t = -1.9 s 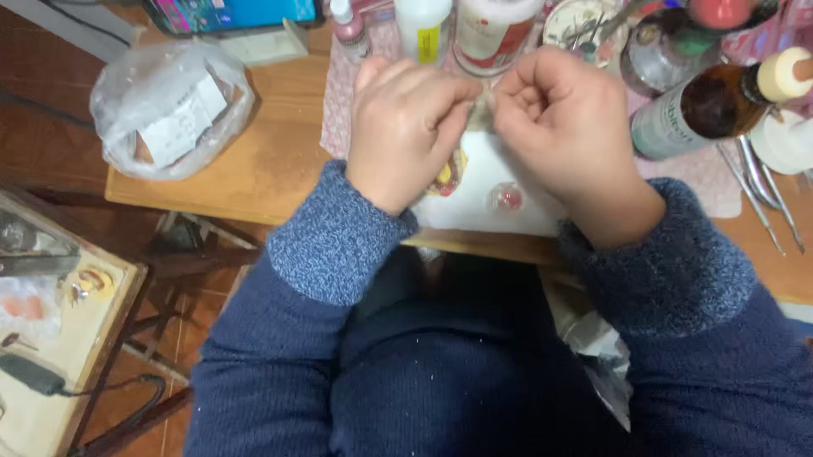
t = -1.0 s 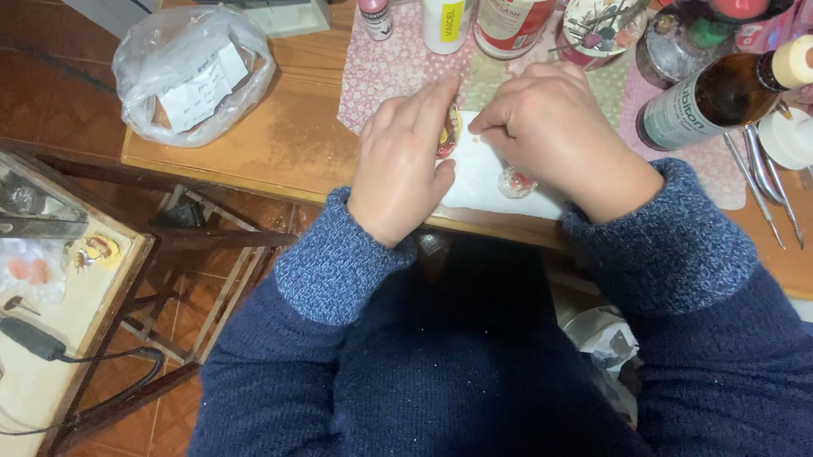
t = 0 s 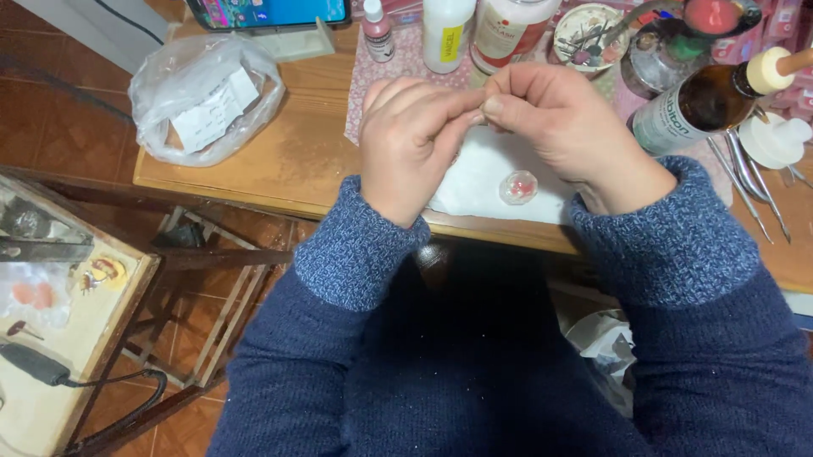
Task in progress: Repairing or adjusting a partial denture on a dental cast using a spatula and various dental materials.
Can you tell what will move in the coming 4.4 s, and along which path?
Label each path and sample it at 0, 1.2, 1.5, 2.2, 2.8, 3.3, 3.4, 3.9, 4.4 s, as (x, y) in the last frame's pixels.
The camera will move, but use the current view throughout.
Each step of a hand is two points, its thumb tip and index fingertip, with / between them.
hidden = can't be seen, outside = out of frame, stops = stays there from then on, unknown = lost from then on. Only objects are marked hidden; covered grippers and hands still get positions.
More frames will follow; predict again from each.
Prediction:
yellow dental cast with denture: (449, 141) (449, 141) (449, 141) (449, 141) (449, 141) (439, 144) (438, 144) (454, 163) (465, 155)
tiny piece of pink acrylic: (484, 108) (478, 114) (482, 117) (500, 97) hidden hidden hidden (485, 155) (492, 155)
left hand: (476, 113)/(473, 98) (471, 119)/(463, 107) (472, 120)/(470, 108) (491, 101)/(505, 76) (484, 202)/(487, 122) (443, 164)/(434, 135) (446, 160)/(433, 137) (478, 177)/(458, 147) (481, 172)/(469, 136)
right hand: (489, 104)/(486, 116) (496, 116)/(517, 117) (490, 118)/(502, 98) (521, 98)/(515, 85) (569, 152)/(576, 151) (549, 159)/(554, 160) (536, 160)/(540, 157) (495, 158)/(489, 147) (507, 161)/(499, 148)

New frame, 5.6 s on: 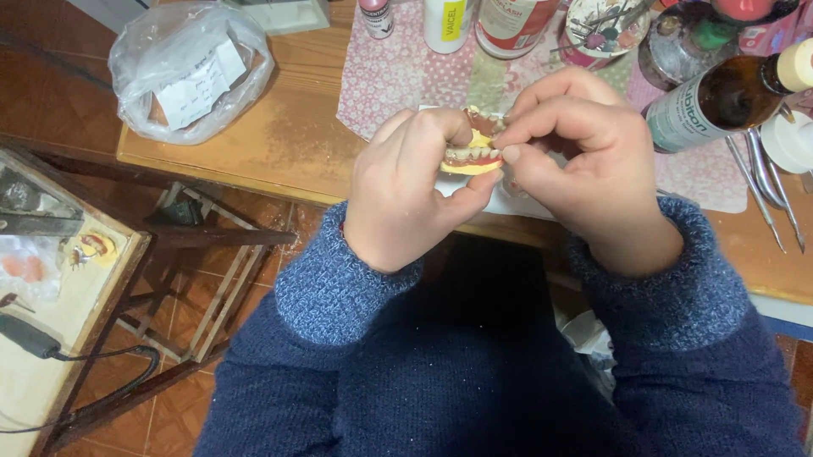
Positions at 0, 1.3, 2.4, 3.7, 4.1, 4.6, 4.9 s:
yellow dental cast with denture: (474, 147) (288, 125) (273, 125) (269, 130) (272, 129) (365, 135) (408, 133)
tiny piece of pink acrylic: (499, 151) hidden hidden hidden hidden (400, 137) (446, 139)
left hand: (491, 168)/(463, 136) (298, 142)/(260, 109) (291, 140)/(242, 98) (291, 143)/(240, 112) (295, 140)/(240, 109) (391, 157)/(339, 111) (432, 156)/(388, 106)
right hand: (511, 149)/(508, 148) (510, 116)/(512, 95) (364, 105)/(375, 89) (382, 111)/(386, 97) (380, 117)/(387, 97) (415, 141)/(422, 124) (462, 143)/(471, 136)

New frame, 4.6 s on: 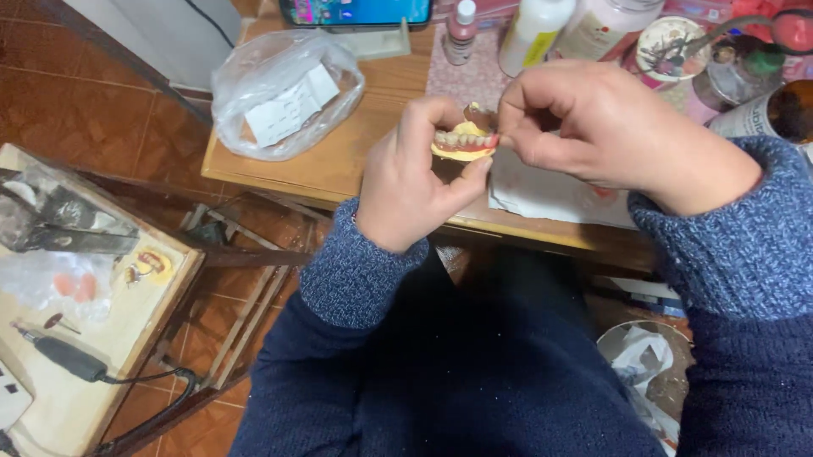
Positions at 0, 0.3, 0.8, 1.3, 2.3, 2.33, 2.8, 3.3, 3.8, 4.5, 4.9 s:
yellow dental cast with denture: (466, 137) (508, 136) (539, 137) (563, 134) (561, 137) (561, 137) (569, 143) (570, 143) (569, 143) (549, 135) (562, 141)
tiny piece of pink acrylic: (500, 140) (537, 144) (563, 144) hidden hidden hidden hidden hidden hidden hidden hidden
left hand: (489, 157)/(451, 113) (526, 158)/(499, 110) (549, 156)/(539, 110) (572, 161)/(552, 107) (576, 158)/(552, 113) (577, 157)/(552, 113) (574, 168)/(549, 123) (575, 171)/(558, 129) (578, 172)/(556, 125) (551, 165)/(527, 112) (565, 168)/(546, 117)
right hand: (516, 143)/(522, 128) (554, 148)/(561, 142) (581, 145)/(590, 134) (611, 136)/(602, 124) (601, 139)/(606, 133) (603, 138)/(606, 131) (591, 165)/(600, 140) (592, 164)/(601, 148) (599, 165)/(602, 149) (739, 120)/(745, 108) (662, 125)/(665, 121)

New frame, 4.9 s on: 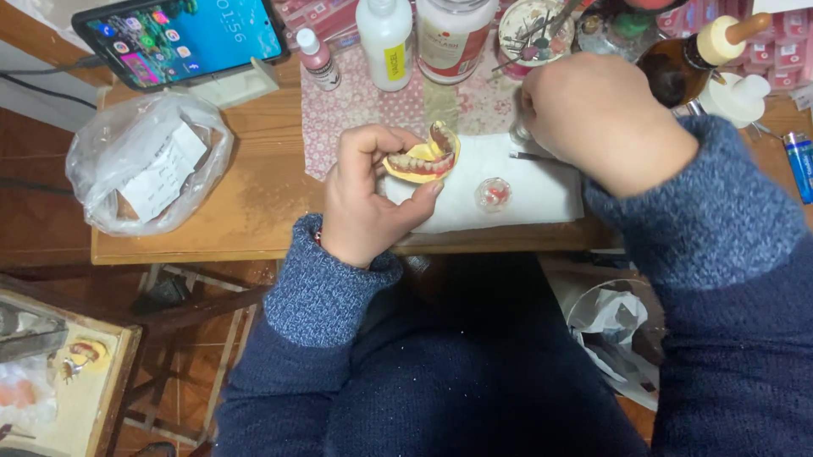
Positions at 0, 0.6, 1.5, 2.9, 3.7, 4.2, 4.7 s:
yellow dental cast with denture: (422, 159) (420, 163) (426, 170) (421, 169) (420, 171) (425, 177) (427, 182)
left hand: (438, 181)/(393, 143) (436, 184)/(391, 147) (444, 197)/(403, 150) (435, 191)/(388, 146) (433, 195)/(386, 150) (435, 199)/(382, 150) (438, 203)/(386, 152)
right hand: (529, 110)/(534, 104) (537, 142)/(532, 131) (461, 203)/(447, 177) (467, 183)/(448, 167) (447, 218)/(420, 190) (468, 162)/(466, 143) (452, 195)/(443, 168)

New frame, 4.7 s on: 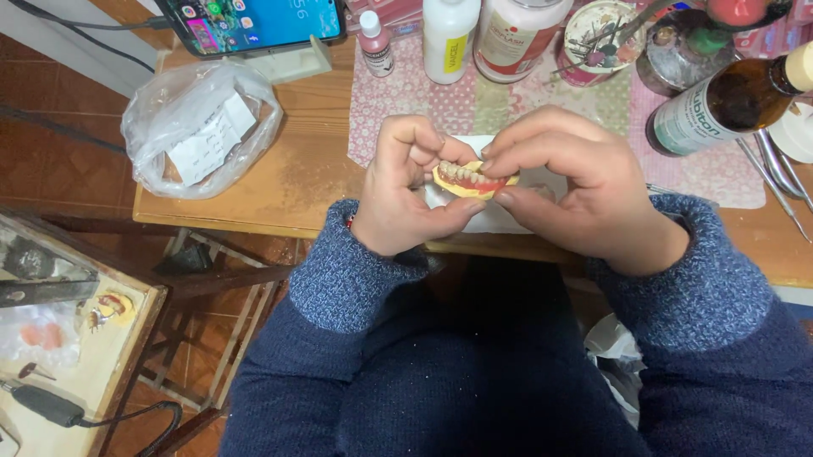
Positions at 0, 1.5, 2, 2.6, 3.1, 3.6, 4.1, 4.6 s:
yellow dental cast with denture: (473, 179) (469, 170) (462, 161) (465, 165) (471, 176) (470, 179) (466, 173) (477, 173)
left hand: (479, 202)/(436, 143) (497, 195)/(449, 157) (476, 186)/(429, 140) (484, 192)/(438, 143) (487, 204)/(438, 151) (487, 210)/(443, 159) (484, 201)/(434, 152) (487, 204)/(434, 161)
right hand: (499, 196)/(495, 167) (486, 186)/(498, 173) (659, 122)/(675, 93) (592, 118)/(606, 108) (538, 207)/(502, 192) (530, 199)/(490, 195) (615, 143)/(599, 122) (575, 185)/(539, 154)

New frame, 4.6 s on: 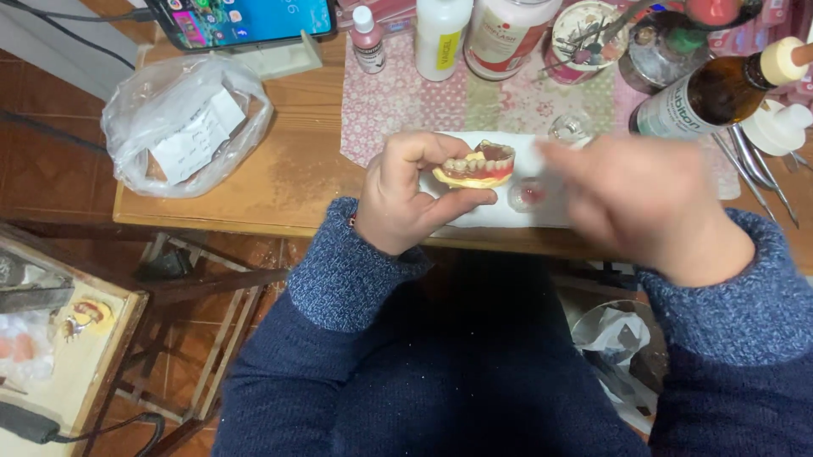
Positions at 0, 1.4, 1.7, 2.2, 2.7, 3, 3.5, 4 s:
yellow dental cast with denture: (475, 166) (474, 162) (453, 135) (449, 130) stops
small glass dish with pink resin: (528, 194) (528, 194) (528, 194) (528, 194) (547, 201) (558, 212) (562, 217) (564, 216)
metal dental spatula: (601, 160) (601, 160) (601, 160) (710, 192) (761, 302) (711, 293) (733, 302) (752, 297)
left hand: (487, 197)/(435, 154) (468, 189)/(435, 132) (459, 164)/(453, 111) (520, 224)/(520, 160) (557, 217)/(572, 176) (569, 226)/(592, 186) (575, 225)/(595, 190) (577, 219)/(592, 193)
right hand: (577, 176)/(542, 145) (639, 144)/(647, 123) (670, 193)/(668, 178) (680, 200)/(664, 182) (643, 272)/(640, 258) (613, 263)/(616, 248) (619, 269)/(623, 253) (627, 263)/(633, 247)

